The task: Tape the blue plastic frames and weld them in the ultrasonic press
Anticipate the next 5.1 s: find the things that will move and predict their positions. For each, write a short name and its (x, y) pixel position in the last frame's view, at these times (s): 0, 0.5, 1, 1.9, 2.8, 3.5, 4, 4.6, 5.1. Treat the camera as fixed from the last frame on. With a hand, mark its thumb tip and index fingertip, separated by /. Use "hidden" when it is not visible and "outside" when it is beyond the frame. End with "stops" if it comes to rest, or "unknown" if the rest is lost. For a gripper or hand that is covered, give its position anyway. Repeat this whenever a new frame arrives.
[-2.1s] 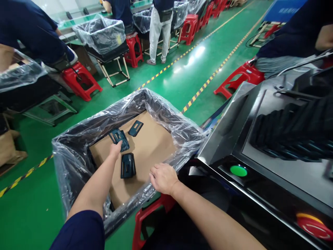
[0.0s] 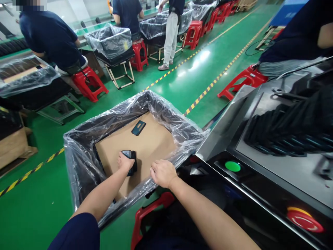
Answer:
stack of blue plastic frames: (131, 162) (132, 161) (134, 164) (136, 160) (136, 160) (139, 161) (140, 162) (153, 179) (176, 208)
left hand: (130, 157)/(122, 153) (135, 158)/(123, 152) (139, 147)/(128, 142) (140, 131)/(136, 129) (133, 149)/(133, 143) unknown
right hand: (151, 169)/(154, 170) (151, 169)/(154, 169) (152, 169)/(154, 170) (152, 170)/(154, 170) (151, 168)/(154, 169) (151, 168)/(154, 169) (151, 169)/(153, 169) (151, 171)/(153, 170) (210, 170)/(191, 163)

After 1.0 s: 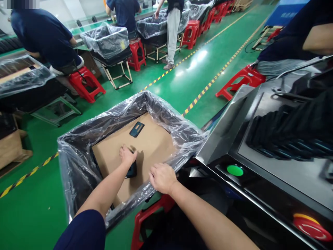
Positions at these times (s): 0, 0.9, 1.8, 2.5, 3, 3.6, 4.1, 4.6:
stack of blue plastic frames: (132, 168) (134, 164) (134, 164) (137, 165) (138, 165) (152, 184) (176, 219) outside
left hand: (137, 150)/(125, 145) (138, 132)/(134, 130) (131, 152)/(130, 146) unknown
right hand: (150, 174)/(153, 174) (150, 174)/(153, 175) (150, 173)/(153, 174) (150, 173)/(152, 173) (150, 173)/(152, 173) (150, 176)/(152, 174) (211, 177)/(191, 168) outside/(236, 238)

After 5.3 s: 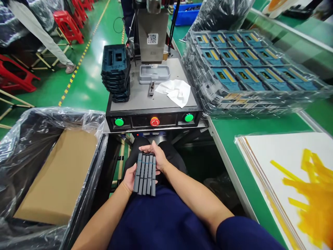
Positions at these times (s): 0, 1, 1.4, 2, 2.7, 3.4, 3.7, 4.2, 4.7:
stack of blue plastic frames: (145, 174) (143, 178) (142, 176) (139, 172) stops
right hand: (153, 140)/(141, 149) (140, 149)/(133, 156) (145, 147)/(137, 145) (142, 189)/(137, 155) (149, 177)/(143, 159) (150, 178)/(147, 155) (149, 178)/(147, 154) stops

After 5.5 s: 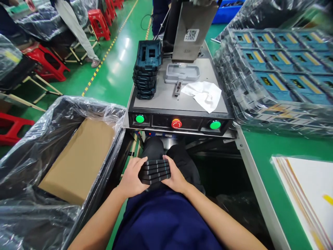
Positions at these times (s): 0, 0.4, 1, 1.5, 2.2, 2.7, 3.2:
stack of blue plastic frames: (155, 171) (160, 172) (156, 168) (154, 165) (150, 169) (160, 180) (161, 172)
left hand: (150, 179)/(147, 158) (157, 179)/(161, 156) (160, 181)/(147, 150) (154, 162)/(150, 151) (135, 165)/(141, 156) unknown

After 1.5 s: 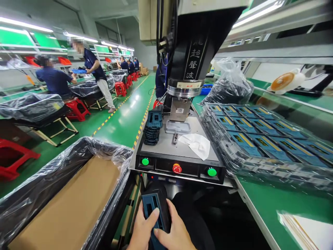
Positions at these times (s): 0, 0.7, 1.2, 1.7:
stack of blue plastic frames: (156, 215) (151, 218) (161, 227) (163, 224)
left hand: (156, 208)/(152, 196) (137, 212)/(142, 202) unknown
right hand: (157, 231)/(163, 198) (165, 210)/(162, 195) outside/(153, 210) (161, 225)/(158, 200)

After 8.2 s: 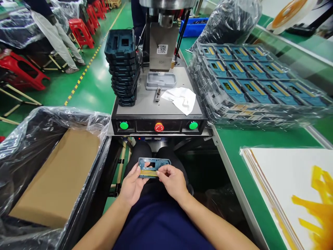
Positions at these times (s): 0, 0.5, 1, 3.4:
blue plastic frame: (154, 167) (152, 169) (152, 169) (160, 70)
yellow tape strip: (149, 173) (149, 173) (151, 174) (158, 74)
left hand: (141, 166)/(144, 161) (148, 172)/(144, 164) (147, 172)/(145, 164) unknown
right hand: (158, 171)/(158, 173) (164, 169)/(162, 167) (164, 181)/(156, 160) (160, 97)/(162, 87)

